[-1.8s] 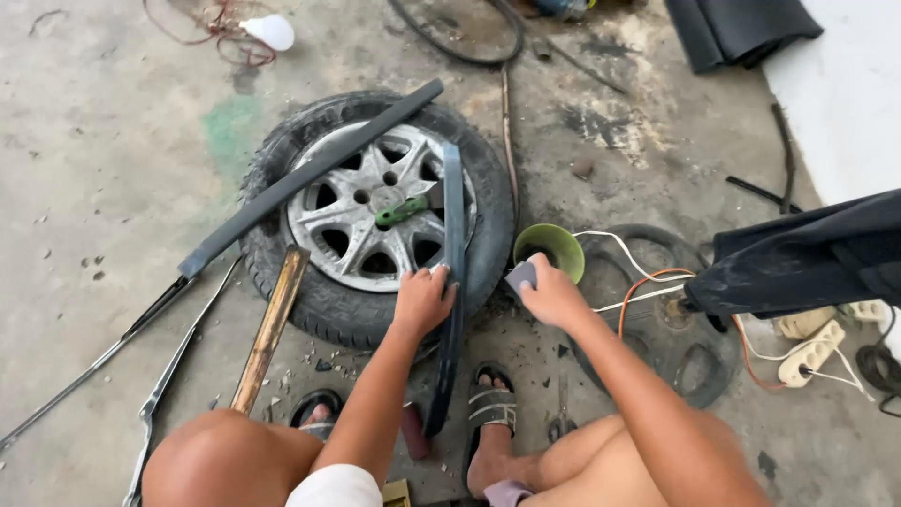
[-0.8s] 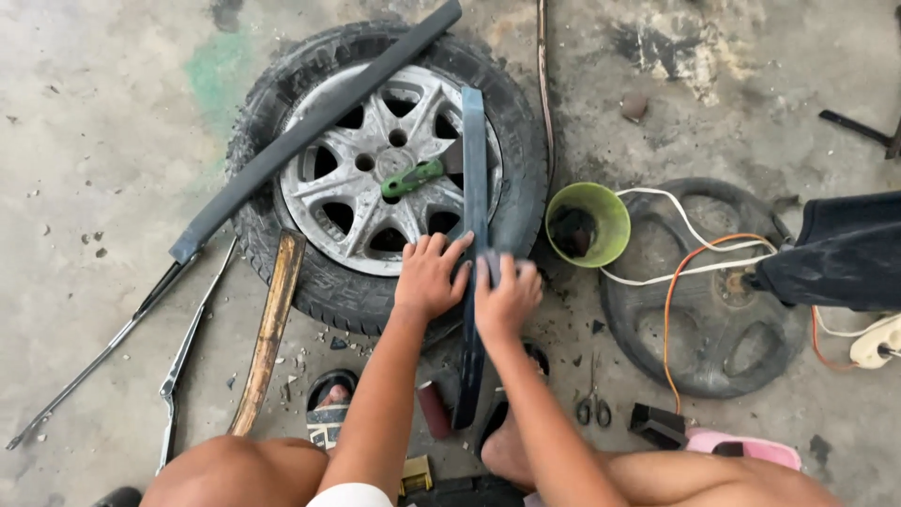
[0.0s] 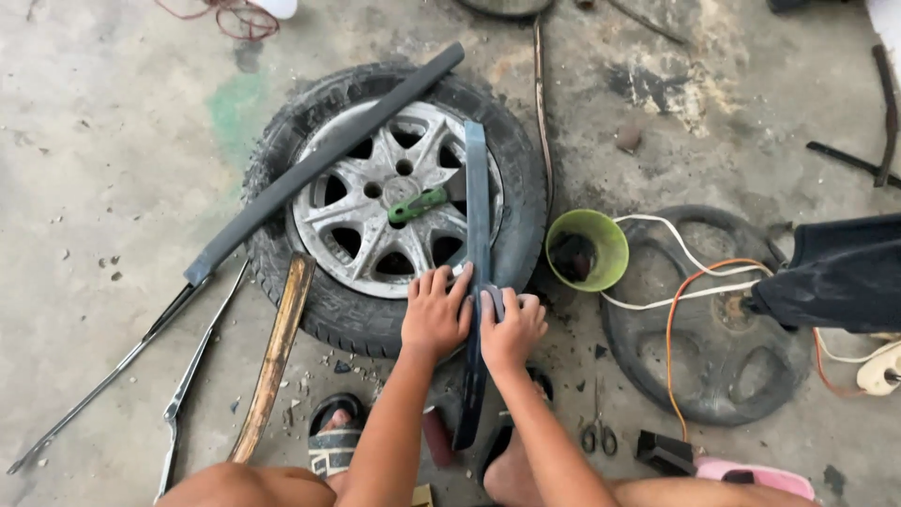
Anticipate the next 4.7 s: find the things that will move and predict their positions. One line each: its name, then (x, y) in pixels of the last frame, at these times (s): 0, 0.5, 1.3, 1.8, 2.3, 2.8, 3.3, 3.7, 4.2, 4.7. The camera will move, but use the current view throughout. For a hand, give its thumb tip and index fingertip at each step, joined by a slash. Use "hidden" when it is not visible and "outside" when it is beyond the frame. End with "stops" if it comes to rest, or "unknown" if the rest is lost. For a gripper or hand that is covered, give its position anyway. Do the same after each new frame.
long glossy blue-black trim strip: (480, 279) (477, 275) (477, 264) (475, 263) (478, 264) (476, 265) (476, 257) (475, 261) (478, 269) (476, 271)
folded gray-purple sandpaper: (493, 301) (494, 266) (500, 251) (500, 270) (498, 298) (498, 277) (498, 254) (498, 256) (498, 300) (498, 279)
right hand: (485, 295)/(500, 298) (482, 260)/(501, 262) (487, 247)/(507, 247) (484, 264)/(506, 261) (488, 291)/(506, 290) (484, 272)/(504, 271) (487, 248)/(506, 249) (484, 252)/(507, 250) (487, 294)/(505, 296) (485, 272)/(506, 275)

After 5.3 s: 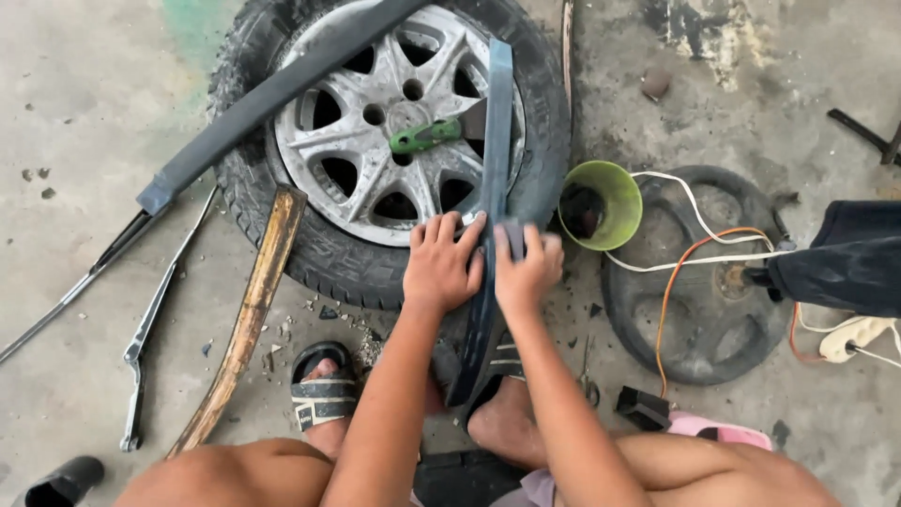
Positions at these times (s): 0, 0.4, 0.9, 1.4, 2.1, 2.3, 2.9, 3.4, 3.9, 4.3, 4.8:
long glossy blue-black trim strip: (493, 218) (493, 214) (496, 208) (493, 207) (494, 208) (496, 205) (494, 210) (495, 200) stops
folded gray-purple sandpaper: (512, 238) (513, 246) (518, 228) (517, 201) (528, 244) (514, 269) (499, 250) (496, 235) (494, 209) (493, 217) (485, 252)
left hand: (479, 253)/(481, 217) (480, 252)/(482, 216) (482, 251)/(484, 213) (479, 251)/(482, 215) (480, 251)/(481, 216) (476, 248)/(482, 215) (462, 242)/(466, 199) (458, 240)/(462, 195) (450, 234)/(462, 193) (449, 235)/(466, 195) (472, 258)/(471, 231)
right hand: (497, 231)/(522, 230) (500, 238)/(522, 239) (501, 224)/(525, 223) (502, 195)/(525, 199) (529, 230)/(533, 228) (512, 259)/(519, 251) (479, 241)/(503, 249) (479, 225)/(497, 231) (484, 198)/(498, 199) (479, 215)/(495, 210) (485, 238)/(496, 207)

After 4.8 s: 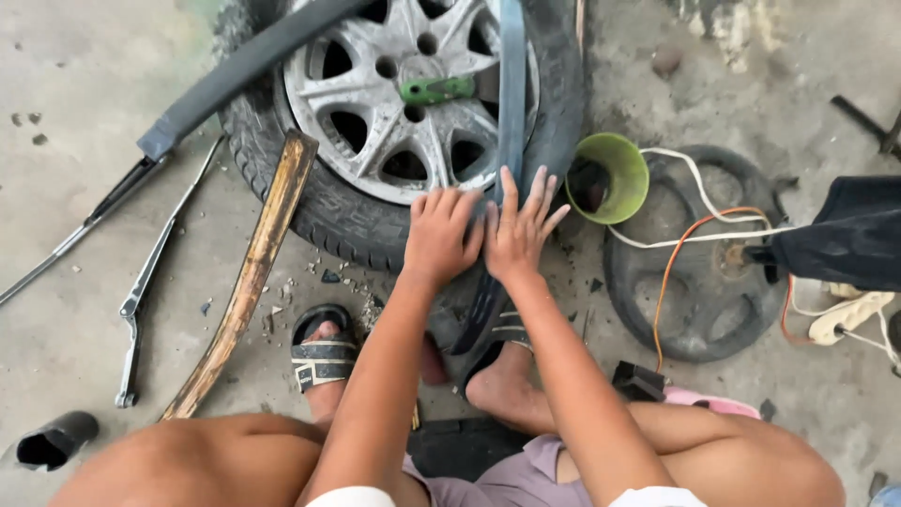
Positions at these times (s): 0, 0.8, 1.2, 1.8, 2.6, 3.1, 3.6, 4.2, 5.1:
long glossy blue-black trim strip: (510, 162) (485, 154) (458, 152) (463, 146) stops
folded gray-purple sandpaper: (493, 215) (553, 170) (471, 141) (438, 119) (482, 155) (466, 185) (451, 227) (449, 215) (458, 168)
left hand: (479, 221)/(480, 193) (481, 241)/(458, 210) (455, 248)/(432, 195) (463, 256)/(438, 194) (435, 274)/(414, 190) stops
right hand: (493, 202)/(506, 169) (546, 163)/(551, 175) (473, 125)/(464, 145) (430, 115)/(454, 122) (474, 161)/(470, 118) (463, 203)/(447, 183) (457, 249)/(440, 238) (460, 234)/(441, 219) (460, 192)/(441, 170)

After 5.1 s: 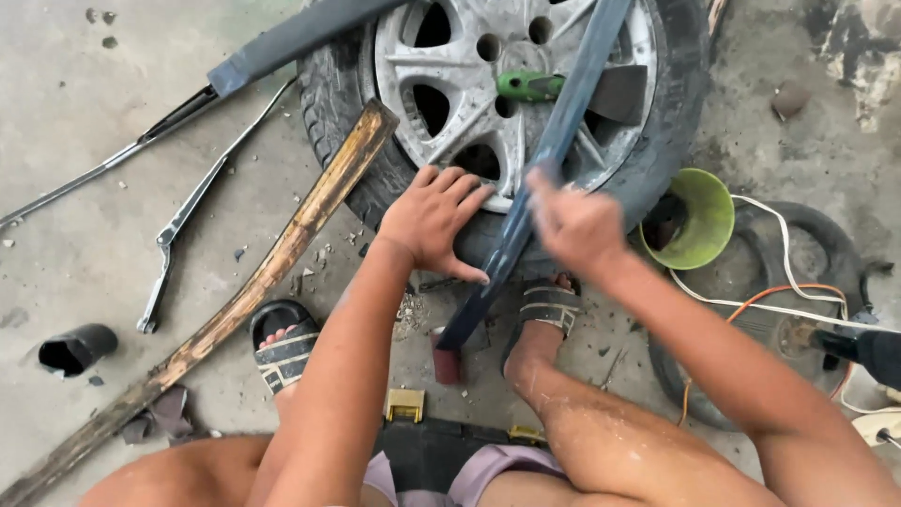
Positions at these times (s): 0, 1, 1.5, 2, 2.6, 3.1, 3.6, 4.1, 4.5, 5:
folded gray-purple sandpaper: (543, 182) (538, 189) (508, 238) (502, 250) (496, 248) (515, 208) (569, 140) (552, 155) (511, 222) (561, 150)
right hand: (538, 207)/(524, 179) (542, 217)/(524, 190) (514, 250)/(514, 243) (505, 269)/(487, 245) (507, 267)/(492, 250) (504, 227)/(518, 227) (562, 174)/(553, 151) (552, 175)/(568, 182) (509, 238)/(524, 241) (559, 187)/(547, 163)

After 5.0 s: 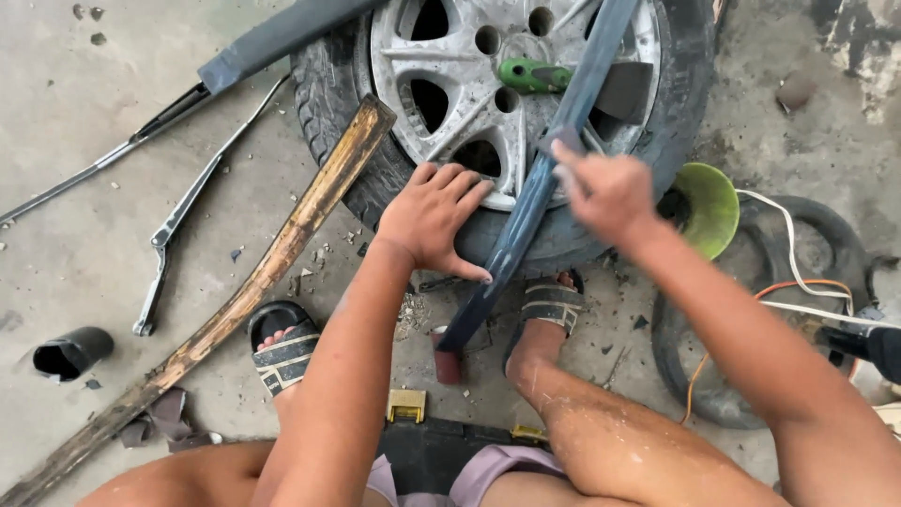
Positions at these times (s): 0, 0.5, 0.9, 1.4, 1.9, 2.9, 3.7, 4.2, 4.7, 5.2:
folded gray-purple sandpaper: (562, 145) (570, 140) (516, 211) (521, 199) (525, 194) (543, 157) (554, 141) (568, 121) (572, 114) (561, 129)
right hand: (560, 184)/(547, 159) (570, 169)/(558, 151) (524, 237)/(509, 219) (523, 221)/(537, 225) (522, 218)/(530, 215) (553, 180)/(538, 159) (559, 180)/(543, 153) (573, 155)/(560, 131) (578, 145)/(567, 128) (571, 155)/(550, 131)

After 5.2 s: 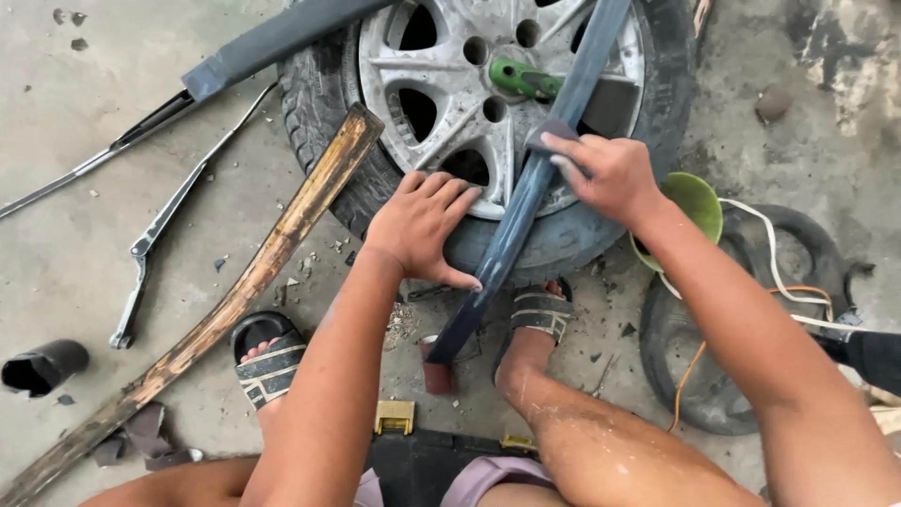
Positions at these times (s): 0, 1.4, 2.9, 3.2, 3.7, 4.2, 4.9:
folded gray-purple sandpaper: (552, 137) (540, 150) (494, 252) (488, 263) (554, 173) (554, 195) (558, 218)
right hand: (562, 162)/(541, 139) (552, 175)/(533, 152) (511, 275)/(493, 257) (508, 285)/(490, 268) (555, 188)/(541, 175) (549, 202)/(548, 178) (556, 225)/(550, 192)

